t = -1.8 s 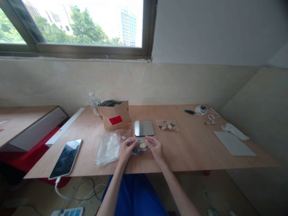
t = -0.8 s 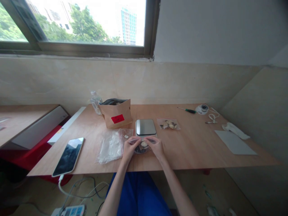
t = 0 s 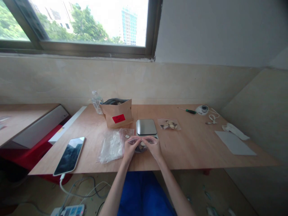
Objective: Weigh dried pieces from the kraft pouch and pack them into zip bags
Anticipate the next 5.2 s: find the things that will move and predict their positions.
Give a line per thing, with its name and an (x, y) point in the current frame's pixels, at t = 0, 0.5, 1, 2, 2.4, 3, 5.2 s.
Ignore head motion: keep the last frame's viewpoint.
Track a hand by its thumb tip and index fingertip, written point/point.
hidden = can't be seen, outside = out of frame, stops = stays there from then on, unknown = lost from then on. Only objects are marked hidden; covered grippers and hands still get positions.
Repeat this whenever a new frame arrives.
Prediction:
filled clear zip bag: (142, 146) (142, 146) (143, 145) (171, 132) (171, 131) (169, 124) (169, 124)
kraft pouch with red label: (118, 114) (118, 114) (118, 114) (118, 114) (118, 114) (117, 113) (125, 123)
left hand: (141, 139)/(141, 139) (141, 140)/(141, 141) (134, 136)/(140, 140) (131, 135)/(141, 139) (134, 136)/(140, 141) (112, 100)/(112, 98) (124, 129)/(124, 130)
right hand: (143, 139)/(143, 140) (145, 138)/(144, 139) (150, 137)/(145, 137) (183, 122)/(177, 126) (163, 135)/(168, 128) (167, 128)/(168, 122) (121, 132)/(121, 127)

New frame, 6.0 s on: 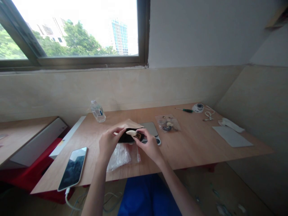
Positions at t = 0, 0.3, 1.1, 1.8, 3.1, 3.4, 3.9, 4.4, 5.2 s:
handful of pale and dark dried pieces: (135, 133) (140, 131) (148, 130) (149, 126) stops
long tan dried slice: hidden hidden (156, 170) (156, 170) (142, 131) stops
right hand: (136, 139)/(136, 131) (140, 133)/(142, 127) (146, 131)/(147, 126) (155, 137)/(154, 133) (138, 128)/(137, 129) (144, 126)/(141, 125) (125, 137)/(122, 134) unknown

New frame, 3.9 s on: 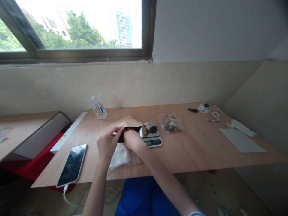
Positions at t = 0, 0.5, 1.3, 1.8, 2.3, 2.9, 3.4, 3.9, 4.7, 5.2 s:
brown dried slice: hidden hidden (153, 136) (153, 129) (153, 129) (153, 129) (153, 129) (153, 129) hidden hidden
dark and tan dried pieces: hidden hidden hidden hidden hidden hidden (130, 138) (141, 135) (153, 130) (153, 133)
left hand: (122, 128)/(121, 128) (123, 130)/(122, 130) (120, 129)/(119, 129) (120, 130)/(119, 129) (122, 132)/(121, 131) (125, 133)/(125, 132) (124, 132)/(124, 131) (122, 130)/(121, 129) (115, 126)/(116, 125) (116, 126)/(116, 125)

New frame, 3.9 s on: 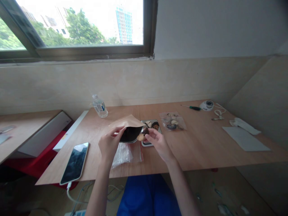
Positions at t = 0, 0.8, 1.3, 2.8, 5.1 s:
dark and tan dried pieces: (143, 134) (155, 129) (155, 131) (153, 124) (153, 129)
left hand: (123, 129)/(123, 128) (117, 124)/(117, 123) (117, 124)/(118, 124) (121, 128)/(122, 127) (122, 134)/(122, 132)
right hand: (146, 135)/(144, 130) (158, 129)/(154, 126) (156, 130)/(152, 131) (156, 116)/(151, 121) unknown

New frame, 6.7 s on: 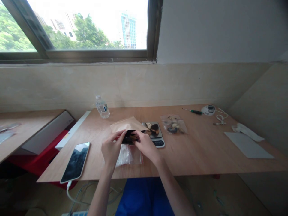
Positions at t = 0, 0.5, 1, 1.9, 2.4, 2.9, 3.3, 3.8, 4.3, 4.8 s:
kraft pouch with red label: (129, 127) (129, 127) (129, 127) (123, 120) (123, 122) (123, 121) (123, 120) (123, 121) (123, 120) (122, 116)
left hand: (124, 133)/(125, 131) (126, 133)/(126, 131) (125, 133)/(125, 131) (114, 121)/(103, 116) (121, 125)/(107, 119) (120, 125)/(108, 118) (124, 128)/(108, 117) (122, 129)/(106, 117) (123, 125)/(107, 115) (121, 114)/(104, 106)
right hand: (136, 141)/(130, 134) (132, 142)/(133, 139) (136, 136)/(137, 139) (148, 136)/(150, 134) (154, 135)/(153, 137) (152, 149)/(152, 150) (165, 136)/(162, 139) (144, 132)/(144, 132) (154, 137)/(150, 135) (174, 148)/(172, 146)

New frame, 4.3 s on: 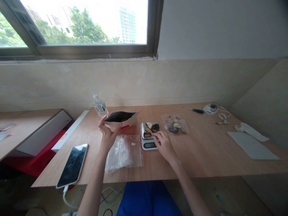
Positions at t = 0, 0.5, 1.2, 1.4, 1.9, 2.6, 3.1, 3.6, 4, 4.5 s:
clear zip bag with red seal: hidden hidden (134, 150) (133, 149) (134, 136) (138, 131) (134, 130) (140, 130) stops
dark and tan dried pieces: (154, 130) (154, 130) (154, 130) (154, 130) (154, 130) (155, 130) (155, 131) (160, 126) (143, 133) (138, 134)
thin dark brown dried strip: hidden (177, 150) (184, 147) stops
left hand: (122, 126)/(105, 116) (120, 114)/(101, 106) (142, 155)/(141, 154) (138, 152)/(138, 154) (143, 150)/(141, 145) (128, 138)/(129, 131) (129, 132)/(131, 130) (135, 133)/(138, 135) (135, 134)/(138, 132) (133, 134)/(136, 132)
right hand: (154, 138)/(150, 136) (175, 149)/(173, 147) (178, 152)/(175, 149) (176, 154)/(172, 152) (143, 143)/(138, 141) (152, 136)/(149, 133) (155, 131)/(155, 124) (158, 127)/(156, 121) (144, 136)/(140, 129) (137, 137)/(133, 130)

